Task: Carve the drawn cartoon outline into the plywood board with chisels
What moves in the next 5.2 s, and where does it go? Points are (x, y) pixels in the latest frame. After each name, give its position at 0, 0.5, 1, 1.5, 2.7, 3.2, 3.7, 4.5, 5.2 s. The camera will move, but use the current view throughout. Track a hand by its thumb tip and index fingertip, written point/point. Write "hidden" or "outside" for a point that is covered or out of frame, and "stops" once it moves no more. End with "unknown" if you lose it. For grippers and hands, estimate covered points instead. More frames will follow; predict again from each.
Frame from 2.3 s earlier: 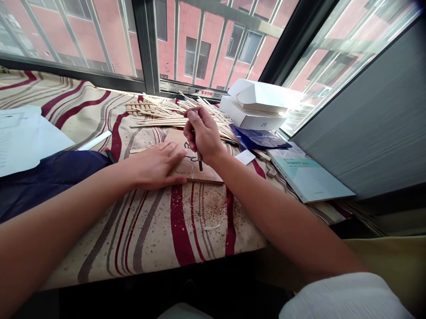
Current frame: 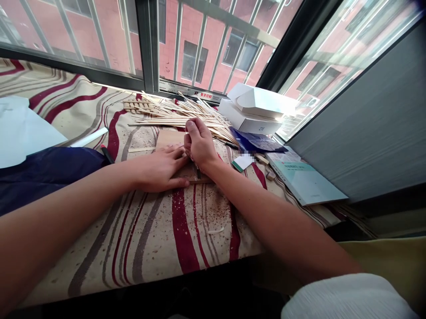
wooden-handled chisel: (197, 166) (205, 158) (199, 162) (199, 166) (206, 163) (200, 168) (203, 167) (207, 165) (199, 168)
right hand: (184, 118)/(187, 130) (205, 107)/(202, 121) (200, 109)/(197, 123) (191, 112)/(193, 126) (211, 107)/(204, 125) (177, 117)/(179, 130) (175, 123)/(179, 134) (200, 114)/(194, 126) (181, 120)/(182, 131)

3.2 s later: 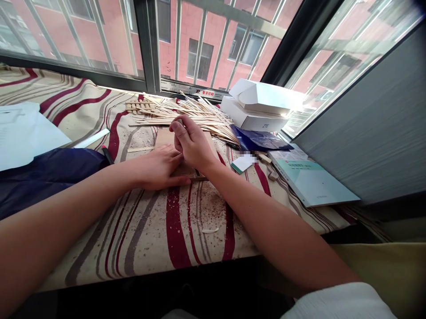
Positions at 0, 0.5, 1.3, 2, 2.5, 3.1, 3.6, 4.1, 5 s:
plywood board with cartoon outline: (187, 163) (187, 163) (189, 156) (187, 162) (186, 162) (188, 155) (188, 158) (188, 158) (193, 155)
wooden-handled chisel: (196, 168) (198, 167) (202, 165) (195, 168) (184, 127) (201, 168) (198, 165) (197, 166) (214, 126)
left hand: (191, 181)/(189, 162) (192, 180)/(189, 158) (193, 180)/(186, 155) (193, 181)/(188, 160) (193, 181)/(188, 155) (193, 180)/(187, 157) (194, 181)/(185, 163) (194, 181)/(187, 158) (189, 185)/(190, 153)
right hand: (171, 118)/(174, 131) (171, 124)/(174, 135) (193, 114)/(189, 126) (176, 121)/(178, 131) (171, 122)/(179, 135) (191, 119)/(188, 131) (189, 116)/(184, 126) (187, 119)/(189, 130) (206, 124)/(206, 131)

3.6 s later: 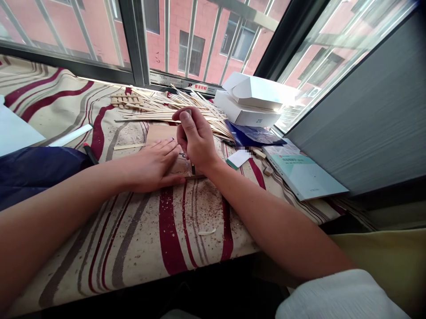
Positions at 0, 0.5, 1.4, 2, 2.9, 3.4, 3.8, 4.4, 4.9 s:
plywood board with cartoon outline: (181, 155) (181, 156) (186, 151) (185, 153) (179, 153) (173, 156) (191, 160) (190, 170) (191, 176)
wooden-handled chisel: (192, 162) (192, 164) (208, 121) hidden hidden hidden hidden (160, 139) (159, 151)
left hand: (188, 179)/(179, 160) (188, 179)/(181, 155) (183, 183)/(183, 150) (175, 182)/(182, 153) (139, 154)/(147, 134) (135, 151)/(140, 134) (151, 157)/(161, 137) (157, 160)/(164, 154) (158, 161)/(163, 153)
right hand: (181, 109)/(176, 120) (179, 112)/(181, 124) (200, 119)/(200, 126) (201, 126)/(200, 129) (207, 129)/(208, 135) (210, 130)/(210, 139) (222, 132)/(223, 138) (141, 74)/(146, 98) (143, 96)/(145, 103)

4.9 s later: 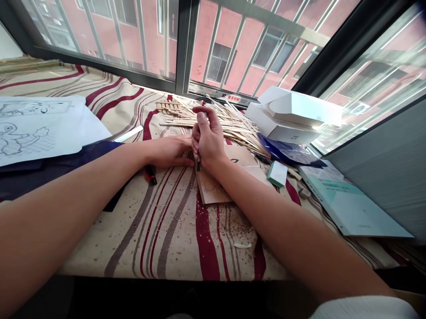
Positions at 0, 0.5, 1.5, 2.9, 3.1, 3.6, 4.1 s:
wooden-handled chisel: (198, 156) (200, 162) (204, 158) (216, 144) (212, 145) (218, 143) (225, 134)
left hand: (192, 164)/(196, 157) (194, 163)/(201, 154) (196, 169)/(196, 163) (199, 172)/(208, 156) (199, 172)/(204, 159) (201, 172)/(203, 161) (200, 173)/(207, 160)
right hand: (197, 106)/(195, 112) (192, 109)/(194, 119) (198, 109)/(197, 115) (214, 93)/(208, 99) (213, 94)/(206, 100) (205, 95)/(200, 107) (232, 74)/(212, 118)

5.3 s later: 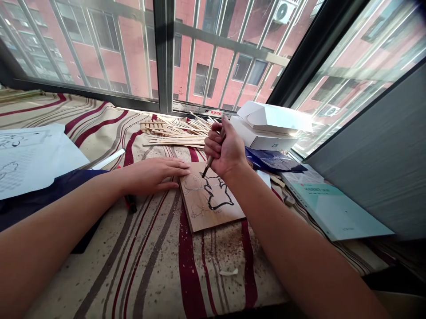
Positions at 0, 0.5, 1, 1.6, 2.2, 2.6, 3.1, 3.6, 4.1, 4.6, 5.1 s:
plywood board with cartoon outline: (213, 193) (200, 199) (197, 205) (204, 203) (211, 206) (215, 205) (218, 192) (218, 200) (218, 195) (218, 195) (226, 191)
wooden-handled chisel: (213, 154) (218, 170) (184, 171) (180, 184) (187, 186) (195, 174) (179, 189) (192, 183) (195, 151) (176, 211) (176, 211)
left hand: (177, 184)/(190, 176) (198, 181)/(219, 169) (182, 173)/(189, 170) (182, 187)/(188, 183) (181, 186)/(185, 183) (183, 188)/(190, 182) (179, 186)/(181, 185) (178, 186)/(185, 183) (136, 172)/(148, 170) (161, 167)/(166, 163) (168, 174)/(176, 170)
right hand: (226, 100)/(219, 125) (215, 105)/(216, 131) (187, 120)/(191, 150) (182, 129)/(182, 149) (182, 125)/(182, 151) (201, 114)/(192, 139) (177, 131)/(181, 160) (174, 127)/(181, 156) (188, 152)/(190, 156) (189, 203)/(181, 187) (247, 162)/(242, 160)

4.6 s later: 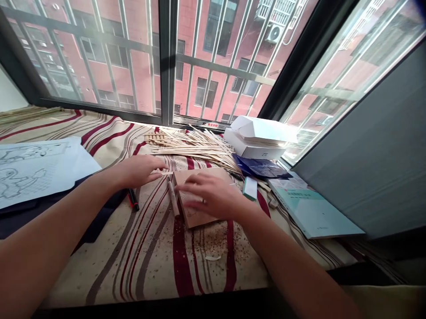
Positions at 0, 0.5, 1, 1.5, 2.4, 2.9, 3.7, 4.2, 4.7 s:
plywood board with cartoon outline: (203, 195) (210, 192) (205, 195) (202, 200) (202, 200) (201, 201) (197, 198) (195, 195) (191, 184)
thin metal file with dark handle: hidden (235, 164) (221, 181) (200, 211) (183, 214) (220, 200) (235, 188) (232, 183) (218, 165)
left hand: (162, 174)/(166, 171) (167, 180)/(174, 177) (174, 194)/(187, 182) (179, 195)/(186, 188) (179, 191)/(186, 188) (177, 190)/(183, 188) (173, 183)/(178, 177) (172, 199)/(183, 180) (171, 199)/(178, 179)
right hand: (184, 203)/(178, 190) (237, 170)/(232, 168) (231, 196)/(226, 194) (214, 224)/(203, 212) (191, 259)/(183, 223) (230, 225)/(225, 205) (245, 201)/(239, 190) (238, 193)/(234, 184) (225, 174)/(220, 166)

